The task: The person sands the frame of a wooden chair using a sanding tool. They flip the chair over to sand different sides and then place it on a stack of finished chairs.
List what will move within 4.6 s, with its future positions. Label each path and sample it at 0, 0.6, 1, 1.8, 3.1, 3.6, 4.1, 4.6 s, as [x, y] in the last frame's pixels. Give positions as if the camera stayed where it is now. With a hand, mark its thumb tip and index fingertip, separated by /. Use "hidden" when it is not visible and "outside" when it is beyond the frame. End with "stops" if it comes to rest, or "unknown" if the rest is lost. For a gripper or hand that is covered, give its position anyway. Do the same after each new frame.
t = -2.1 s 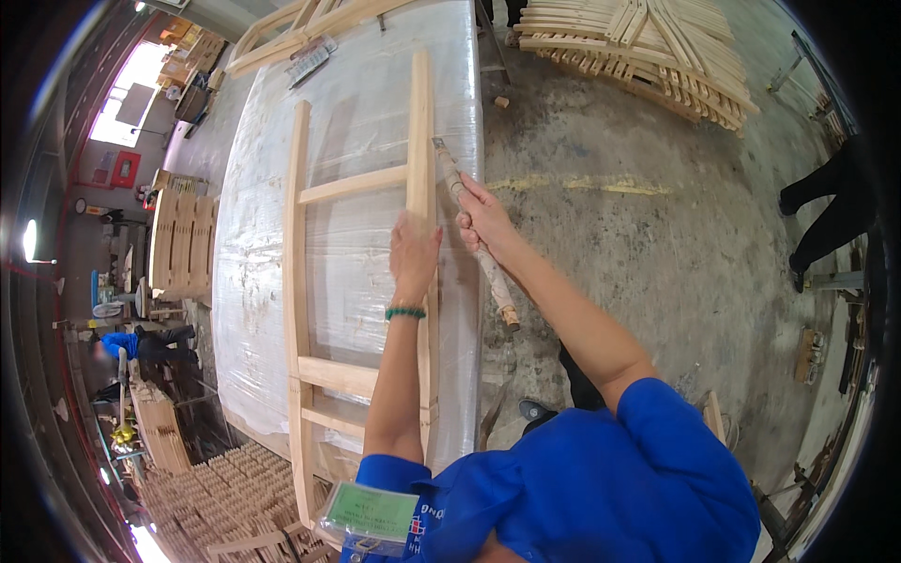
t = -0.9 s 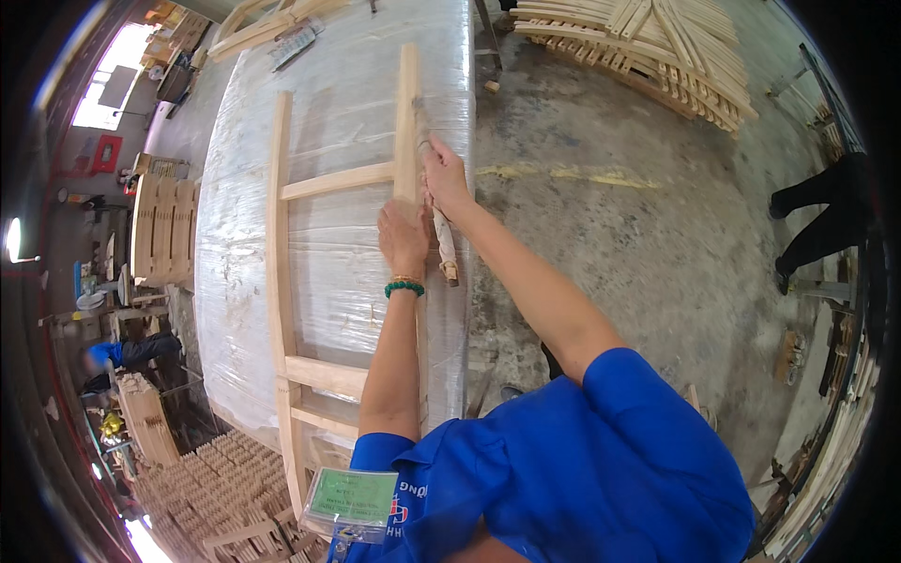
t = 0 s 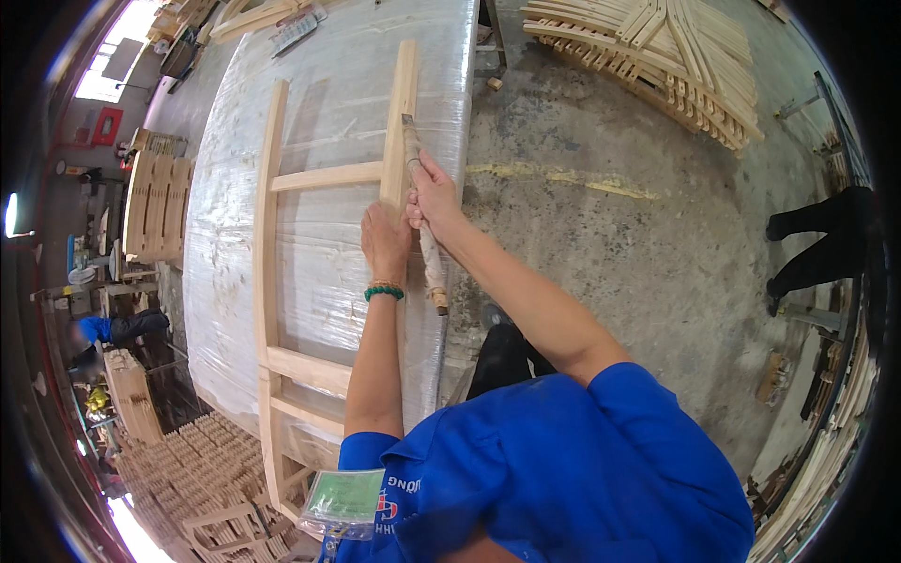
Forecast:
wooden chair back frame without strap: [331, 286] [350, 282] [343, 276] [363, 170] hidden [285, 98] stops
long cloth-wrapped scraping tool: [424, 214] [455, 130] [387, 159] [519, 85] [293, 191] [305, 201] stops
left hand: [408, 209]/[383, 208] [320, 349]/[297, 363] [333, 351]/[321, 374] [318, 222]/[299, 228] [511, 380]/[510, 381] [648, 418]/[645, 419] [655, 448]/[653, 444] [650, 453]/[651, 448]
right hand: [412, 167]/[419, 150] [404, 124]/[414, 129] [354, 173]/[349, 147] [460, 63]/[467, 70] [261, 221]/[245, 222] [439, 489]/[439, 494] outside outside

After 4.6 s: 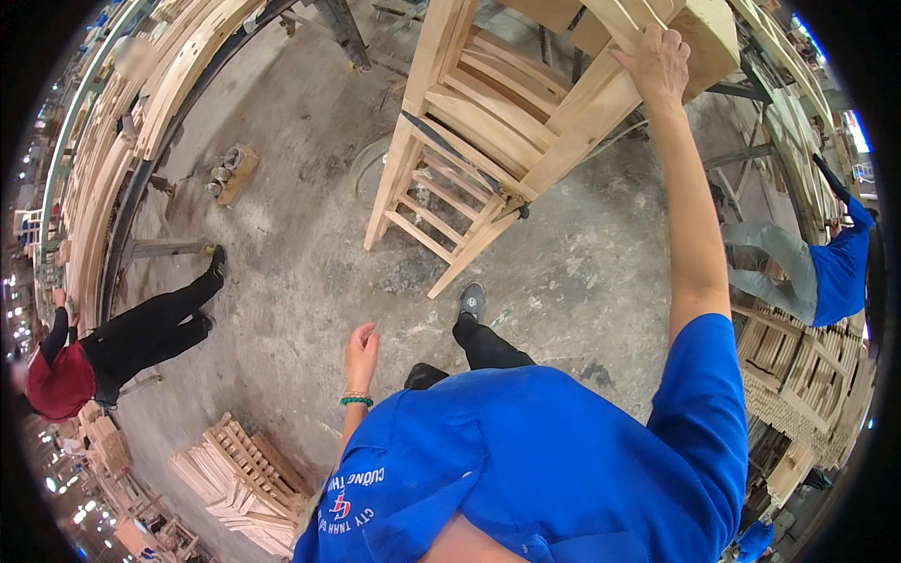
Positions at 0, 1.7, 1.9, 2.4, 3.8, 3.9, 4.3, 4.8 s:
wooden chair back frame with black ratchet strap: [467, 162] [412, 241] [420, 230] [636, 341] [604, 513] [619, 513] [610, 512] [622, 503]
left hand: [377, 330]/[375, 320] [368, 244]/[387, 238] [390, 249]/[425, 238] [605, 560]/[635, 521] [628, 537]/[619, 524] [634, 534]/[635, 519] [572, 560]/[573, 547] [573, 549]/[573, 537]
right hand: [622, 44]/[650, 29] [289, 471]/[291, 301] outside/[469, 498] [491, 513]/[533, 524] outside outside outside outside

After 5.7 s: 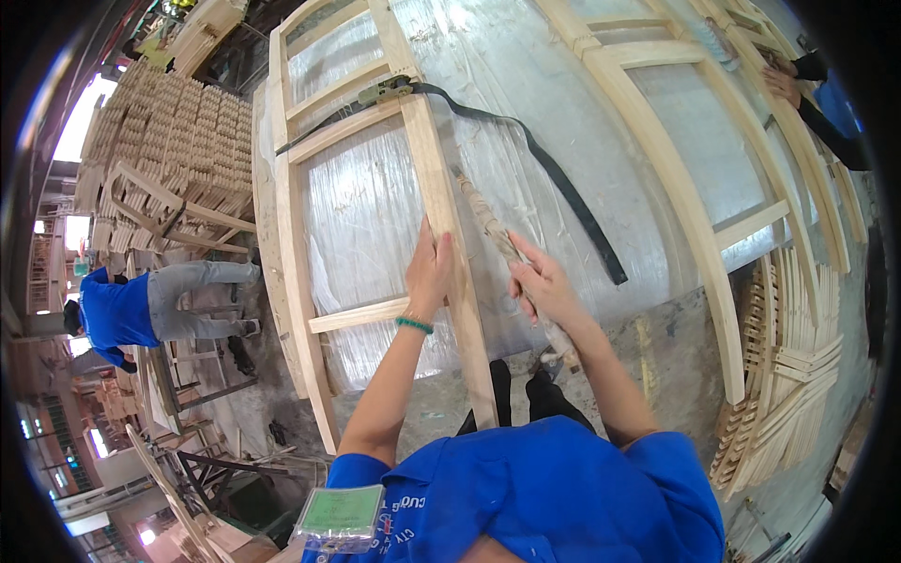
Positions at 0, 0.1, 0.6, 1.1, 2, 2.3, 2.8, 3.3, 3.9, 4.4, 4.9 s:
long cloth-wrapped scraping tool: [518, 267] [517, 256] [510, 224] [499, 214] [511, 234] [515, 220] [493, 213] [505, 166] [558, 437] [537, 445] [531, 447]
wooden chair back frame with black ratchet strap: [359, 183] [363, 181] [363, 179] [361, 182] [364, 185] [362, 186] [364, 180] [393, 163] [370, 201] [368, 202] [361, 206]
left hand: [445, 229]/[432, 216] [445, 218]/[433, 204] [463, 214]/[440, 199] [463, 219]/[440, 203] [438, 208]/[433, 199] [439, 208]/[434, 199] [441, 207]/[437, 199] [461, 206]/[462, 201] [393, 259]/[401, 273] stops
right hand: [514, 263]/[506, 242] [512, 251]/[507, 223] [496, 205]/[489, 187] [482, 193]/[479, 177] [495, 214]/[489, 194] [496, 197]/[490, 181] [475, 191]/[475, 171] [503, 134]/[513, 110] [563, 445]/[556, 417] [539, 450]/[535, 422] [537, 448]/[530, 422]

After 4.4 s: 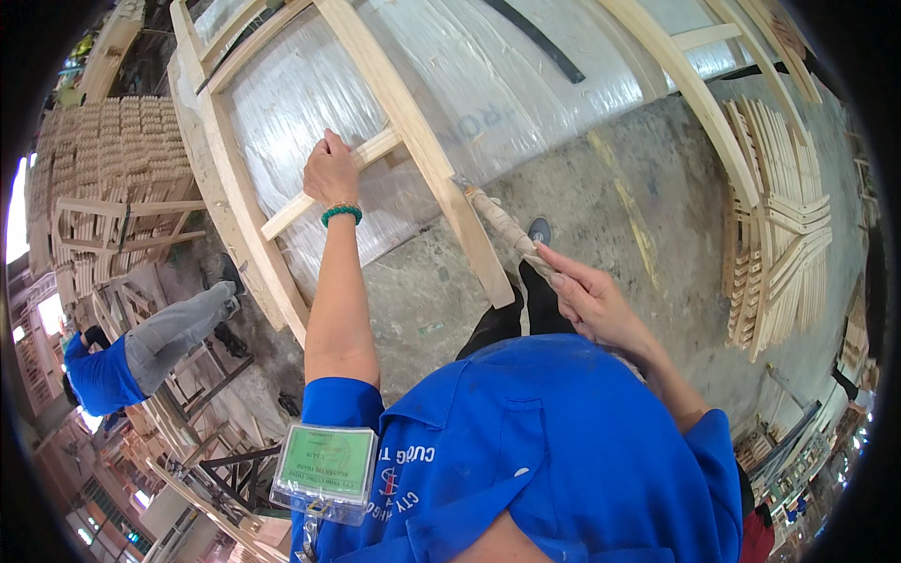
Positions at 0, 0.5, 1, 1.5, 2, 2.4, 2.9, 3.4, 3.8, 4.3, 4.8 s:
long cloth-wrapped scraping tool: [552, 273] [546, 276] [529, 272] [558, 289] [541, 271] [531, 278] [538, 281] [547, 237] [528, 246] [614, 244] [533, 237]
wooden chair back frame with black ratchet strap: [289, 84] [282, 92] [285, 91] [290, 89] [286, 91] [286, 94] [290, 91] [287, 91] [283, 89] [272, 92] [270, 120]
left hand: [330, 131]/[345, 147] [332, 131]/[341, 150] [331, 133]/[336, 147] [333, 134]/[339, 147] [331, 134]/[337, 145] [332, 136]/[338, 148] [331, 133]/[338, 146] [331, 134]/[337, 144] [336, 130]/[341, 142] [325, 170]/[327, 168] [303, 233]/[276, 229]
right hand: [557, 279]/[540, 249] [554, 275]/[534, 251] [529, 273]/[516, 242] [561, 293]/[543, 261] [542, 268]/[525, 241] [535, 281]/[518, 253] [541, 280]/[525, 250] [542, 232]/[532, 201] [531, 250]/[523, 217] [622, 233]/[606, 212] [546, 266]/[527, 223]

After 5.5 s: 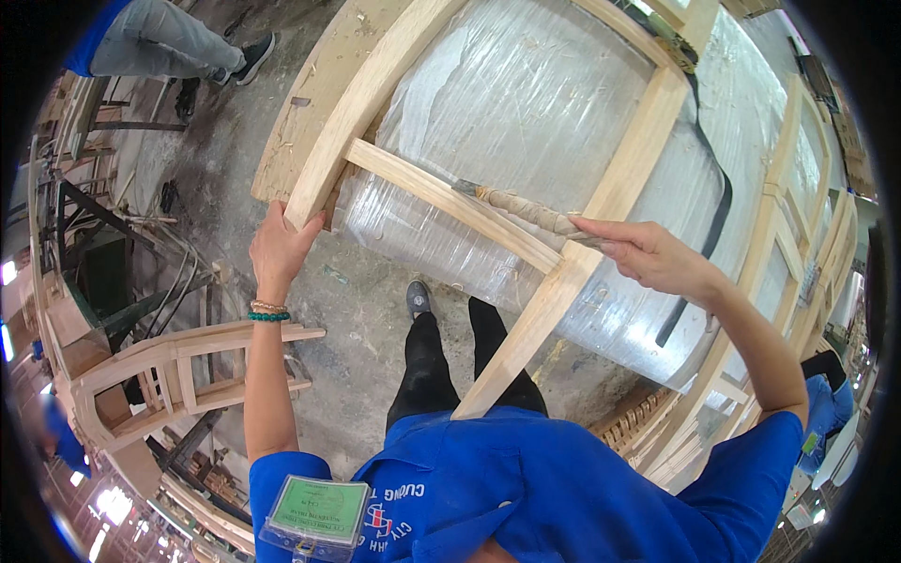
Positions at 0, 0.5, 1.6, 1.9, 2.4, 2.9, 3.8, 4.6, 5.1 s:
long cloth-wrapped scraping tool: [584, 232] [577, 219] [507, 199] [618, 194] [552, 336] [458, 303] [479, 218] [401, 125] [394, 111]
wooden chair back frame with black ratchet strap: [542, 77] [526, 92] [535, 91] [530, 74] [557, 58] [583, 93] [580, 83] [573, 62] [566, 58]
left hand: [322, 216]/[291, 215] [322, 219]/[293, 218] [319, 222]/[290, 218] [322, 219]/[291, 215] [328, 249]/[325, 219] [408, 316]/[387, 250] [415, 267]/[393, 206] [451, 281]/[457, 233] [448, 291]/[455, 273]
right hand: [606, 246]/[574, 220] [615, 234]/[575, 207] [543, 211]/[513, 190] [614, 170]/[598, 148] [562, 335]/[564, 278] [459, 296]/[471, 248] [483, 195]/[488, 159] [395, 91]/[437, 73] [384, 75]/[431, 60]

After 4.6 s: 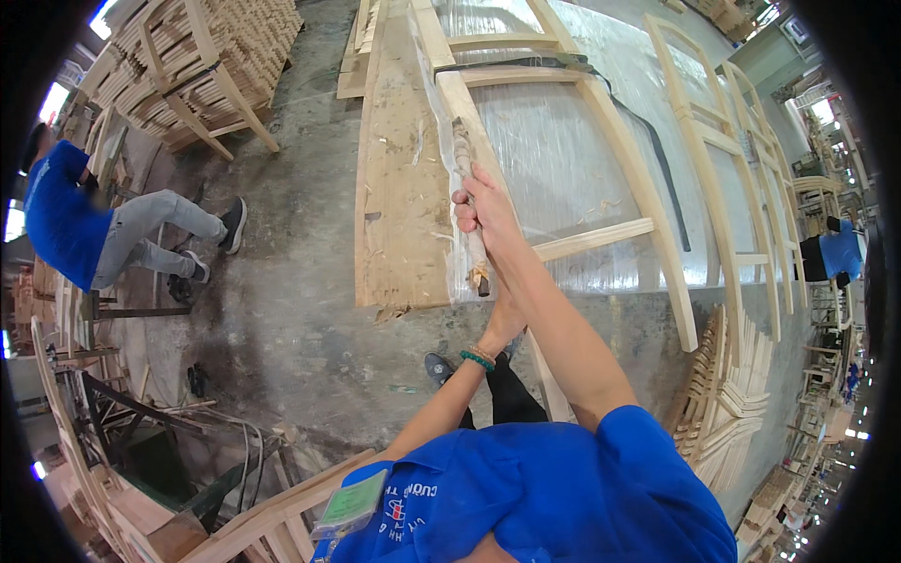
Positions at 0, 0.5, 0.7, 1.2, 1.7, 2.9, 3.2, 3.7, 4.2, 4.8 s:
long cloth-wrapped scraping tool: [470, 204] [456, 198] [462, 195] [444, 194] [469, 204] [449, 196] [466, 174] [548, 282] [535, 256] [528, 260]
wooden chair back frame with black ratchet strap: [542, 120] [537, 120] [538, 122] [537, 117] [536, 121] [536, 125] [555, 125] [555, 139] stops
left hand: [543, 301]/[526, 269] [546, 306]/[540, 296] [548, 309]/[542, 295] [547, 297]/[535, 271] [536, 297]/[522, 264] [537, 311]/[535, 299] [536, 294]/[523, 265] [485, 277]/[463, 256] [484, 274]/[475, 263] [487, 276]/[464, 256]
right hand: [464, 179]/[472, 162] [447, 172]/[459, 156] [452, 170]/[466, 154] [446, 176]/[452, 152] [461, 180]/[472, 161] [447, 171]/[455, 155] [458, 153]/[465, 137] [549, 261]/[535, 244] [531, 230]/[517, 210] [522, 231]/[511, 210]

